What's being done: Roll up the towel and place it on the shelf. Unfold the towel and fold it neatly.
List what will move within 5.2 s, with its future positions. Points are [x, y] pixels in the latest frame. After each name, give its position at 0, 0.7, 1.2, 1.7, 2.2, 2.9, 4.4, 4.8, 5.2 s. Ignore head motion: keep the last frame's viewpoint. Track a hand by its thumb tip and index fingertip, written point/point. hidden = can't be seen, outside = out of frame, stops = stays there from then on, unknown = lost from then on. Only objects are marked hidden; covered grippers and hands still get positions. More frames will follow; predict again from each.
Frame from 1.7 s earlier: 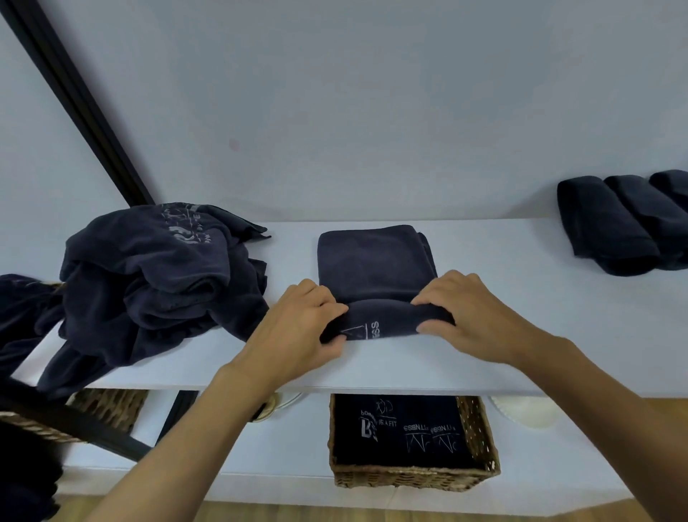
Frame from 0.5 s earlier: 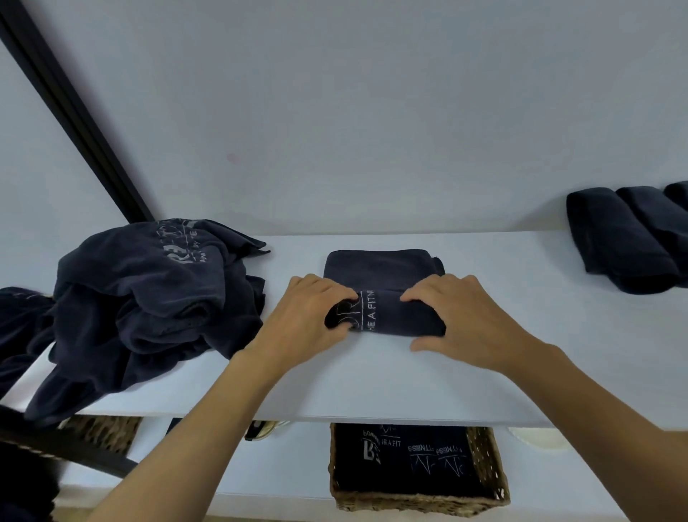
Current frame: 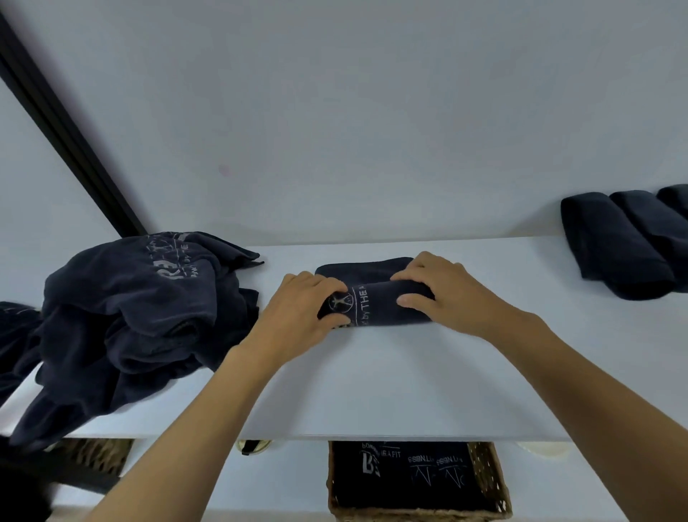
dark navy towel with white logo: [374, 296] [373, 282] [373, 264] [392, 251] [564, 240] [566, 238] [575, 225] stops
dark navy towel with white logo: [145, 288] [145, 288] [145, 288] [145, 288] [145, 288] [145, 288] [243, 172] [376, 159] [464, 201]
left hand: [347, 312]/[345, 287] [360, 284]/[352, 265] [351, 261]/[349, 253] [396, 260]/[370, 233] [550, 242]/[546, 230] unknown
right hand: [399, 296]/[391, 283] [387, 308]/[386, 271] [379, 259]/[374, 250] [389, 253]/[397, 247] [562, 242]/[570, 246] [566, 237]/[557, 233] outside outside [489, 74]/[481, 77]

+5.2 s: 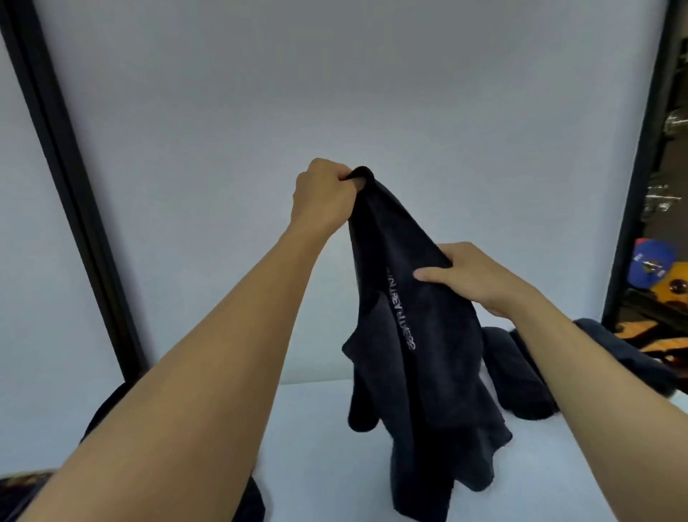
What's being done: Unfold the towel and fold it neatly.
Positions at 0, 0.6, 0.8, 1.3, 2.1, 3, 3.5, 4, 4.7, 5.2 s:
dark navy towel with white logo: [419, 344] [373, 366] [375, 310] [370, 166] outside [374, 454] [368, 460] [388, 494] [387, 487] [393, 484]
left hand: [356, 181]/[348, 199] [294, 240]/[292, 243] [285, 181]/[288, 182] outside [239, 449]/[205, 501] [328, 408]/[325, 399] outside [299, 433]/[308, 427] [304, 401]/[299, 401] [300, 382]/[296, 384]
right hand: [416, 274]/[412, 273] [479, 263]/[480, 271] [460, 173]/[454, 173] outside [533, 438]/[527, 447] [411, 405]/[404, 394] outside/[428, 518] [454, 424]/[443, 418] [435, 380]/[444, 385] [439, 370]/[449, 375]

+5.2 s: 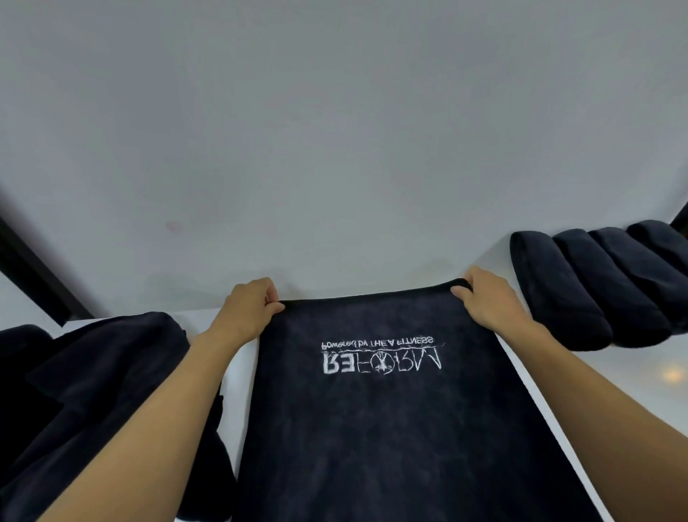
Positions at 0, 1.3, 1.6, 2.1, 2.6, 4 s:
dark navy towel with white logo: [392, 409] [385, 157] [421, 416] [398, 461] [378, 375] [370, 378]
left hand: [278, 302]/[272, 305] [150, 4]/outside [207, 417]/[217, 390] [217, 407]/[235, 391] [258, 322]/[262, 316] [274, 351]/[254, 334]
right hand: [456, 285]/[468, 291] [617, 50]/[675, 28] outside/[662, 327] [571, 401]/[561, 370] [455, 312]/[460, 294] [422, 321]/[427, 312]

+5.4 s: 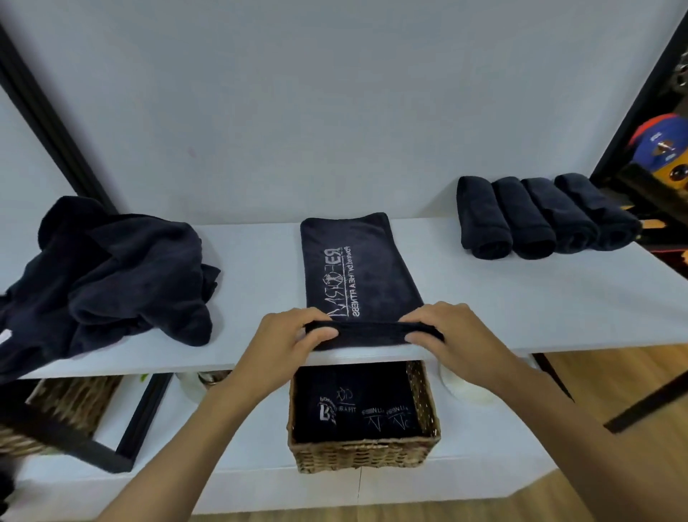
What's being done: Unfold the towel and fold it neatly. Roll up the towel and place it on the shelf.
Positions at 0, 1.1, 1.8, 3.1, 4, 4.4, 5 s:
dark navy towel with white logo: [358, 282] [362, 251] [358, 242] [353, 214] [342, 193] [360, 171] [408, 158]
left hand: [331, 330]/[336, 326] [320, 292]/[328, 290] [320, 276]/[331, 270] [332, 261]/[325, 252] [340, 226]/[338, 223] [327, 208]/[317, 204] [387, 209]/[368, 194]
right hand: [405, 334]/[395, 321] [401, 285]/[394, 288] [399, 280]/[395, 272] [389, 251]/[383, 247] [379, 223]/[371, 222] [365, 216]/[363, 213] [389, 201]/[393, 193]

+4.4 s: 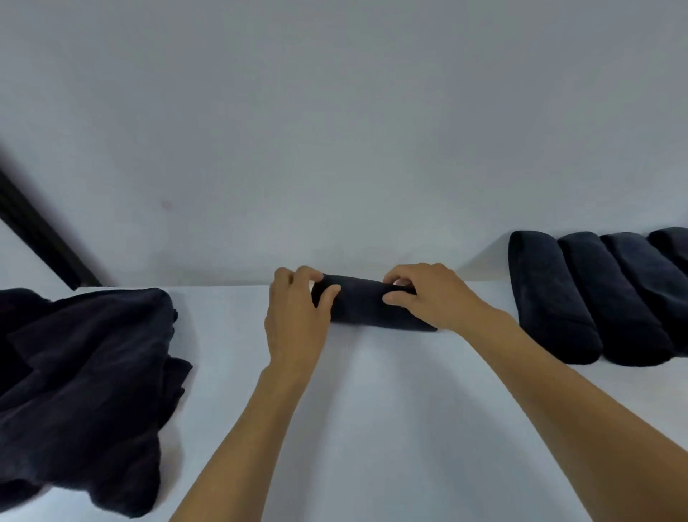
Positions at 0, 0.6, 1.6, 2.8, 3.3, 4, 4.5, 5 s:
dark navy towel with white logo: [371, 302] [426, 296] [496, 309] hidden [485, 303] stops
dark navy towel with white logo: [95, 387] [95, 387] [95, 387] [114, 381] [122, 293] [259, 229] [230, 251] [261, 262]
left hand: [333, 284]/[320, 277] [413, 289]/[388, 263] [478, 302]/[461, 281] [34, 357]/[32, 369] [53, 114]/[74, 107] outside [71, 28]/[118, 29] [179, 226]/[189, 219]
right hand: [384, 293]/[382, 285] [417, 279]/[423, 261] [479, 261]/[475, 233] [44, 333]/[56, 347] [26, 28]/[15, 39] [314, 254]/[299, 226] [316, 224]/[334, 214] [298, 82]/[289, 92]

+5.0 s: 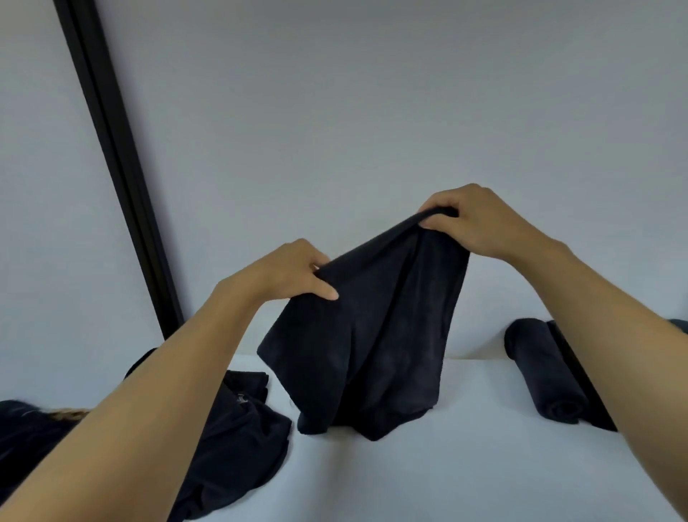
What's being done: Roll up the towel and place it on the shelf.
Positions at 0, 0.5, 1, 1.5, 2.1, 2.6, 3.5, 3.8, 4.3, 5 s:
dark navy towel with white logo: [371, 328] [386, 230] [396, 432] [415, 435] [401, 408] [413, 418] [413, 473] [419, 480] [420, 475] [417, 470]
left hand: [335, 298]/[340, 294] [296, 155]/[307, 156] [295, 489]/[299, 494] [305, 399]/[323, 402] [379, 363]/[373, 345] [388, 450]/[377, 414] outside outside [371, 513]/[377, 504] [363, 501]/[376, 506]
right hand: [423, 218]/[414, 222] [506, 146]/[487, 143] [526, 489]/[510, 487] [522, 406]/[510, 404] [421, 364]/[419, 345] [436, 377]/[451, 377] [481, 516]/[483, 467] outside outside/[471, 492] [503, 520]/[468, 501]

